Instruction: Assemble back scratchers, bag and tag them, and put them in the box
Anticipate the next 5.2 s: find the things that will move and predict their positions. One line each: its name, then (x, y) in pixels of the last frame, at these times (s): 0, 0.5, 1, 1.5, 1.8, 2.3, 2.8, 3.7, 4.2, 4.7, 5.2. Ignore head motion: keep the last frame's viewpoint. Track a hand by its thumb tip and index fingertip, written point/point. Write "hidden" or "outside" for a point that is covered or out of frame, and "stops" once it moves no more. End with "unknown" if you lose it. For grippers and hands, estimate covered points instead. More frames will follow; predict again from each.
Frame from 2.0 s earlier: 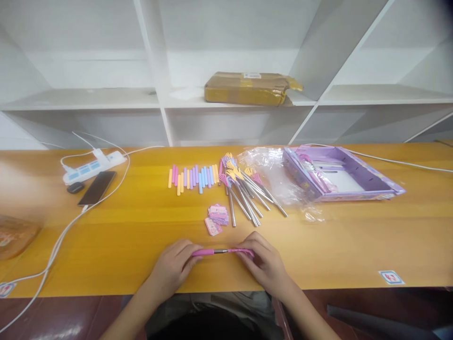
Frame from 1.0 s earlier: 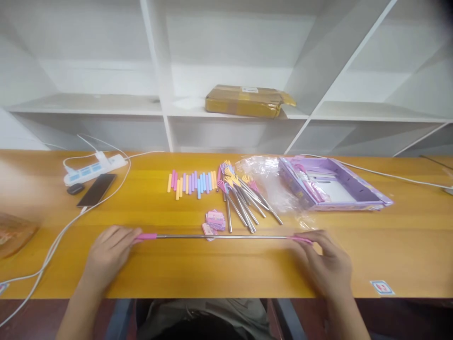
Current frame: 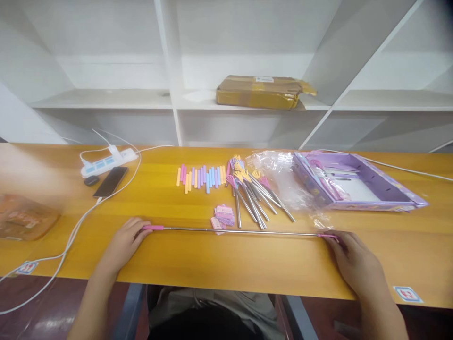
pink telescopic back scratcher: (239, 232) (246, 236) (237, 233) (222, 245) (223, 244) (221, 246) (223, 250) (226, 230) stops
left hand: (150, 229)/(153, 229) (141, 234)/(153, 228) (138, 230)/(144, 227) (203, 250)/(206, 247) (204, 247)/(207, 245) (206, 249)/(208, 247) (206, 252)/(206, 249) (132, 229)/(142, 224) (137, 226)/(141, 223) (145, 229)/(150, 225) (142, 233)/(145, 228)
right hand: (329, 239)/(325, 236) (348, 240)/(342, 236) (347, 238)/(343, 237) (246, 246)/(235, 244) (245, 242)/(239, 240) (240, 245)/(237, 245) (243, 251)/(238, 248) (332, 237)/(324, 234) (320, 234)/(320, 232) (322, 234)/(319, 230) (334, 236)/(325, 230)

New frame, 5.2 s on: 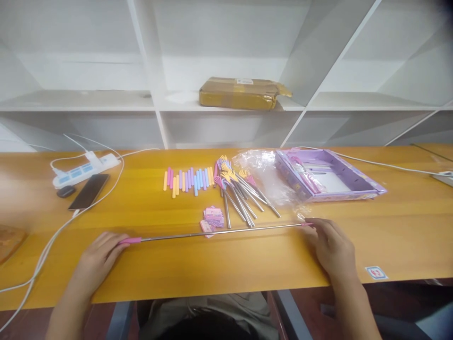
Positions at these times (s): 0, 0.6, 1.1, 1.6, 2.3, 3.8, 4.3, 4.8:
pink telescopic back scratcher: (217, 232) (220, 235) (217, 235) (227, 241) (211, 256) (236, 238) (212, 245) (192, 198)
left hand: (125, 245)/(129, 239) (119, 255)/(123, 250) (117, 248)/(113, 244) (153, 255)/(154, 254) (197, 264)/(193, 261) (129, 245)/(134, 239) (182, 256)/(179, 258) (191, 213)/(190, 214)
right hand: (314, 227)/(306, 222) (325, 225)/(316, 219) (325, 227)/(316, 220) (305, 232)/(302, 226) (239, 252)/(231, 246) unknown

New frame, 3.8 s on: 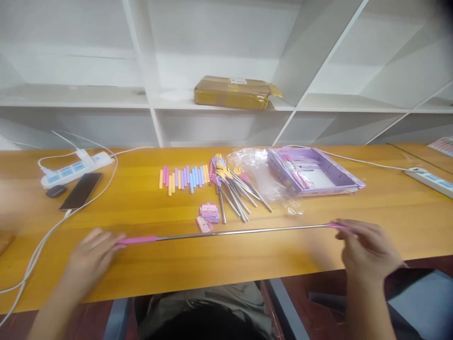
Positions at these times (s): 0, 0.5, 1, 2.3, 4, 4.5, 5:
pink telescopic back scratcher: (232, 232) (209, 240) (189, 195) (190, 204) (238, 190) (220, 197) (213, 203)
clear plastic sleeve bag: hidden hidden hidden (208, 242) (184, 210) (179, 212) (175, 215)
left hand: (127, 242)/(132, 237) (180, 251)/(178, 253) (188, 210)/(187, 212) (196, 218)/(189, 195) (178, 196)/(185, 199) (184, 202)/(190, 203) (176, 198)/(184, 198)

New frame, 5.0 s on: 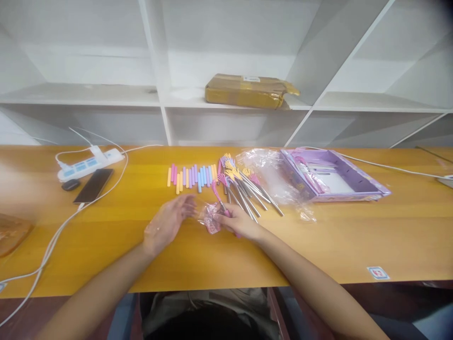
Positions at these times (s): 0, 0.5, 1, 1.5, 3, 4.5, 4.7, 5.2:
pink telescopic back scratcher: (222, 203) (221, 203) (225, 198) (215, 210) (214, 209) (191, 200) (189, 202) (183, 206)
clear plastic sleeve bag: (183, 213) (171, 202) (154, 195) (157, 196) (167, 195) (163, 195) (164, 196) (175, 199)
left hand: (184, 196)/(192, 197) (200, 210)/(201, 207) (185, 196)/(184, 202) (181, 195)/(182, 200) (194, 204)/(192, 202) (183, 197)/(185, 199) (187, 200)/(188, 202) (206, 218)/(208, 219)
right hand: (212, 215)/(217, 220) (212, 213)/(217, 218) (229, 204)/(231, 203) (221, 210)/(216, 211) (217, 212)/(216, 206) (220, 208)/(218, 209) (217, 211)/(218, 215) (206, 224)/(206, 221)

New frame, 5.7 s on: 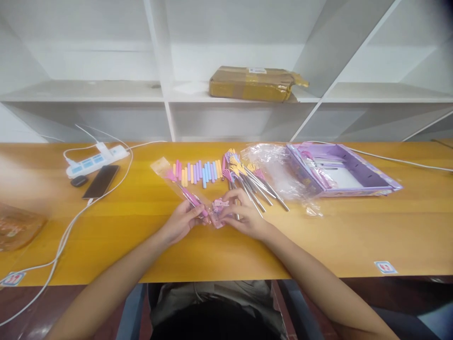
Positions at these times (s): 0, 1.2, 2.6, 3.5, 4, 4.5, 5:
pink telescopic back scratcher: (191, 198) (202, 202) (203, 219) (218, 276) (223, 273) (219, 281) (217, 282)
clear plastic sleeve bag: (183, 191) (196, 195) (196, 211) (216, 263) (221, 259) (217, 266) (217, 267)
left hand: (205, 205)/(203, 209) (221, 229)/(217, 226) (219, 244)/(224, 253) (208, 329)/(214, 339) (205, 321)/(205, 315) (213, 222)/(219, 212) (213, 235)/(217, 228)
right hand: (223, 218)/(220, 218) (216, 218)/(217, 213) (221, 236)/(222, 245) (231, 313)/(224, 318) (231, 307)/(232, 320) (231, 315)/(235, 329) (245, 223)/(249, 235)

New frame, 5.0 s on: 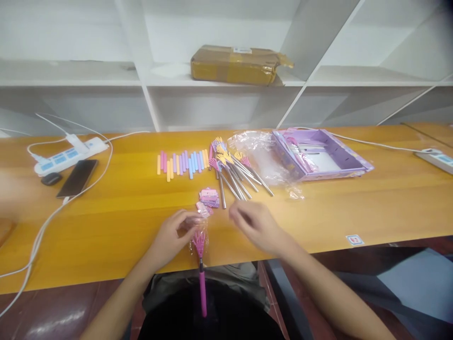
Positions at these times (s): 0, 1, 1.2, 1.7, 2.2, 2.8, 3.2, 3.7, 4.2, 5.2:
pink telescopic back scratcher: (202, 271) (195, 271) (193, 275) (190, 275) (190, 272) (192, 272) (192, 271) (191, 276) (187, 279) (204, 271)
clear plastic sleeve bag: (201, 257) (194, 260) (191, 264) (187, 260) (188, 254) (191, 254) (191, 255) (189, 259) (183, 264) (204, 259)
pink paper tag: hidden (211, 186) (201, 226) (187, 209) (189, 207) (188, 214) (188, 220) (186, 229) (180, 236) (203, 229)
left hand: (198, 226)/(201, 219) (185, 217)/(187, 221) (183, 216)/(184, 220) (178, 212)/(176, 213) (168, 215)/(181, 207) (167, 217)/(182, 204) (167, 216)/(183, 204) (170, 219)/(185, 205) (178, 217)/(181, 208) (206, 238)/(208, 239)
right hand: (227, 212)/(231, 223) (213, 188)/(218, 190) (203, 221)/(208, 222) (194, 211)/(195, 208) (195, 209)/(198, 208) (198, 207)/(190, 207) (199, 210)/(185, 211) (197, 221)/(183, 220) (192, 230)/(180, 225) (211, 241)/(201, 229)

